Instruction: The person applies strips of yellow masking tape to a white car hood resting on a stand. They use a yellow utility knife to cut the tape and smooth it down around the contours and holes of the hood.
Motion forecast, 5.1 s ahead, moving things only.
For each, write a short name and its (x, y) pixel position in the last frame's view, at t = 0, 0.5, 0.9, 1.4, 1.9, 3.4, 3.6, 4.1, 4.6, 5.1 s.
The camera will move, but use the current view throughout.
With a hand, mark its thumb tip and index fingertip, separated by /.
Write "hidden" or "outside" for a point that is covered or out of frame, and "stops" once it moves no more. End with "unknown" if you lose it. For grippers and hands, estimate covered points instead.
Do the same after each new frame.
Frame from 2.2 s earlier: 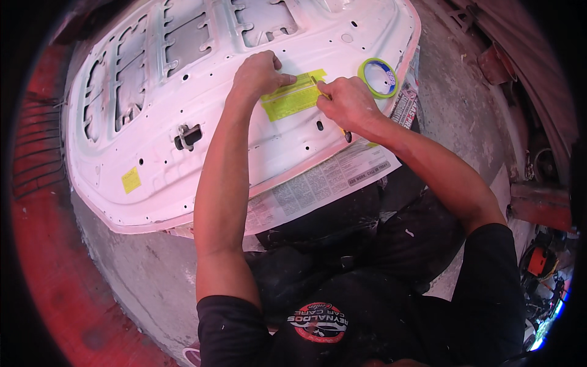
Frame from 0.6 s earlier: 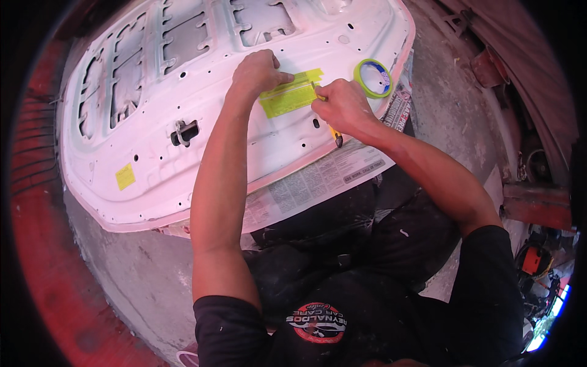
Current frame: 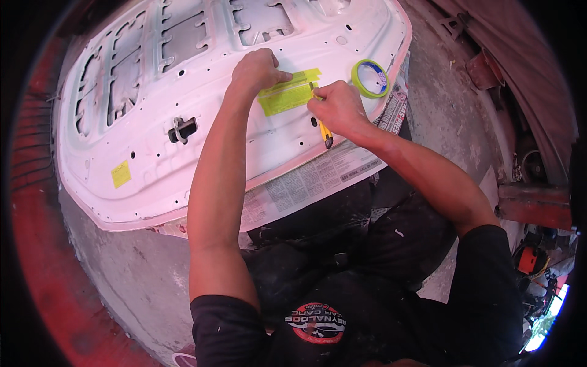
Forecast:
yellow utility knife: (321, 119) (353, 85) (332, 92) (327, 85) (357, 61) (354, 57) (353, 57) (346, 51) (343, 21) outside
yellow masking tape scraps: (314, 72) (314, 72) (314, 72) (314, 72) (315, 73) (327, 80) (313, 67) (269, 31) (270, 30) (313, 9)
left hand: (290, 80)/(272, 68) (292, 70)/(278, 65) (297, 64)/(286, 63) (297, 66)/(292, 62) (311, 81)/(304, 76) (321, 77)/(306, 79) (316, 73)/(304, 73) (257, 26)/(262, 26) (269, 27)/(266, 38) (307, 5)/(294, 19)
right hand: (313, 104)/(316, 95) (344, 89)/(338, 71) (344, 99)/(329, 89) (342, 94)/(328, 80) (359, 63)/(354, 52) (356, 63)/(350, 52) (356, 63)/(351, 51) (344, 64)/(335, 52) (321, 38)/(322, 38) (325, 8)/(317, 11)

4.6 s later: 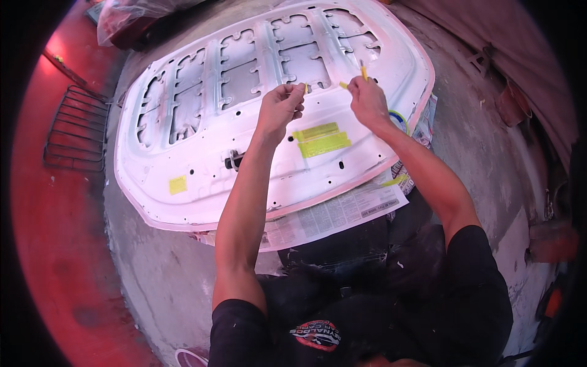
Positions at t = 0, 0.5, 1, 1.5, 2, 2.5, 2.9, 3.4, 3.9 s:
yellow utility knife: (365, 77) (359, 61) (377, 59) (349, 87) (352, 113) (348, 139) (327, 157) (313, 158) (313, 159)
yellow masking tape scraps: (305, 89) (330, 75) (347, 69) (319, 95) hidden hidden hidden hidden hidden
left hand: (304, 86)/(303, 94) (327, 71)/(320, 82) (331, 74)/(327, 83) (302, 54)/(328, 53) (272, 112)/(259, 114) (309, 138)/(293, 123) (290, 131)/(272, 117) (297, 137)/(274, 116) (297, 133)/(274, 116)
right hand: (348, 93)/(349, 93) (339, 74)/(336, 75) (354, 67)/(349, 69) (330, 104)/(327, 91) (351, 122)/(338, 102) (342, 131)/(338, 134) (321, 149)/(330, 134) (308, 150)/(314, 135) (308, 150)/(315, 136)

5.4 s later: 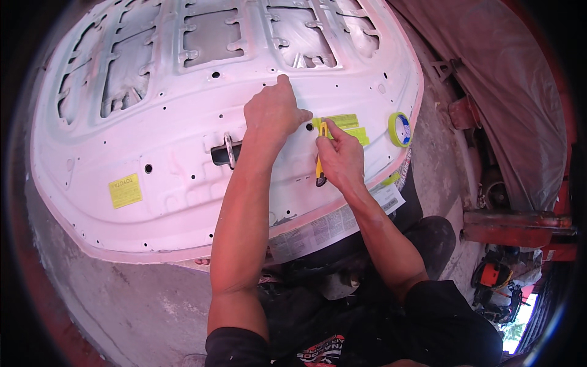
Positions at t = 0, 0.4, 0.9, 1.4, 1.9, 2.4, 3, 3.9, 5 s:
yellow utility knife: (321, 152) (320, 152) (320, 152) (320, 152) (324, 153) (324, 154) (337, 153) stops
right hand: (322, 140)/(327, 123) (322, 140)/(327, 123) (320, 140)/(326, 121) (320, 140)/(327, 122) (323, 140)/(328, 122) (322, 142)/(327, 122) (334, 145)/(330, 123) (332, 146)/(327, 122) (331, 151)/(328, 125)

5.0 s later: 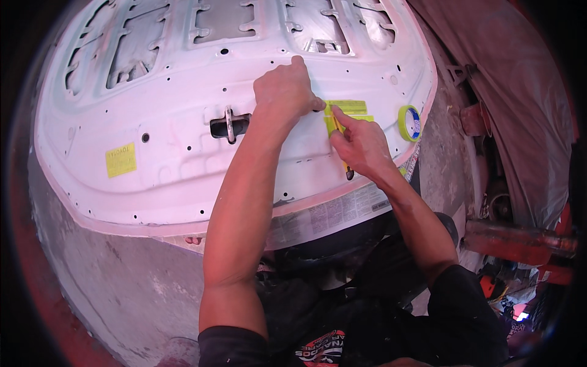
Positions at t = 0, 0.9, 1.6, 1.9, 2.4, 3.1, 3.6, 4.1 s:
yellow utility knife: (342, 140) (343, 145) (346, 147) (348, 149) (357, 143) (393, 148) (398, 131) (388, 134)
left hand: (323, 110)/(295, 77) (322, 108)/(294, 76) (322, 108)/(294, 75) (322, 108)/(294, 74) (321, 108)/(294, 76) (316, 108)/(310, 100) (303, 107)/(307, 91) (298, 107)/(309, 90)
right hand: (337, 135)/(336, 110) (338, 140)/(339, 115) (342, 144)/(340, 117) (344, 145)/(340, 118) (351, 144)/(339, 117) (392, 149)/(382, 121) (400, 134)/(395, 103) (389, 137)/(385, 106)

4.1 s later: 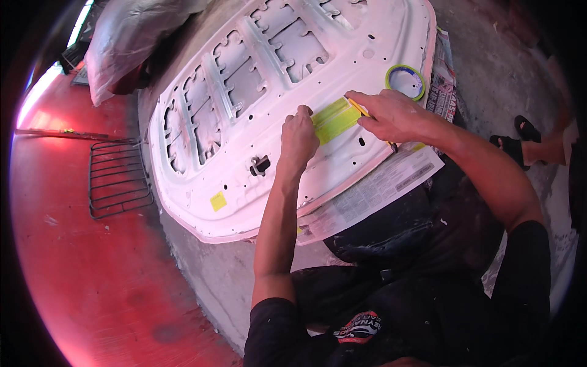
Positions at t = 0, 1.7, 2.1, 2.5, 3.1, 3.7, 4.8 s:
yellow utility knife: (366, 116) (375, 99) (382, 94) (370, 104) (365, 103) stops
yellow masking tape scraps: hidden (245, 117) (281, 91) hidden hidden hidden hidden
left hand: (304, 130)/(307, 113) (237, 100)/(245, 103) (283, 88)/(287, 90) (300, 95)/(297, 94) (281, 97)/(290, 117) stops
right hand: (364, 119)/(349, 94) (366, 101)/(358, 76) (372, 95)/(363, 67) (378, 106)/(360, 97) (382, 105)/(365, 99) (381, 103)/(364, 99) (381, 109)/(364, 101)

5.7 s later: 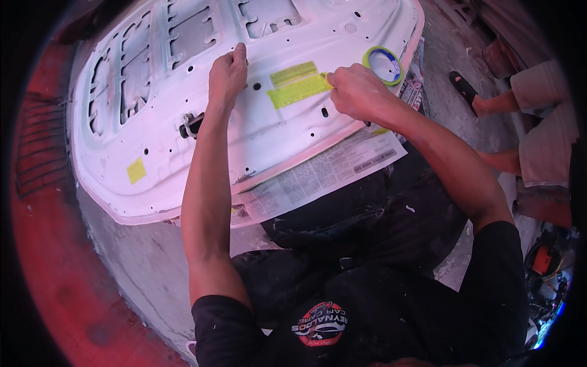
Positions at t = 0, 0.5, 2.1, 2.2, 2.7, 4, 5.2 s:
yellow utility knife: (341, 95) (343, 100) (349, 107) (349, 107) (351, 114) (360, 91) (388, 60)
left hand: (243, 43)/(246, 68) (243, 42)/(249, 66) (243, 42)/(249, 62) (243, 42)/(249, 62) (243, 41)/(248, 60) (307, 65)/(304, 59) (331, 88)/(323, 89)
right hand: (338, 89)/(339, 87) (339, 92)/(335, 84) (346, 104)/(350, 105) (346, 105)/(350, 106) (344, 107)/(346, 104) (367, 98)/(354, 86) (388, 66)/(383, 49)

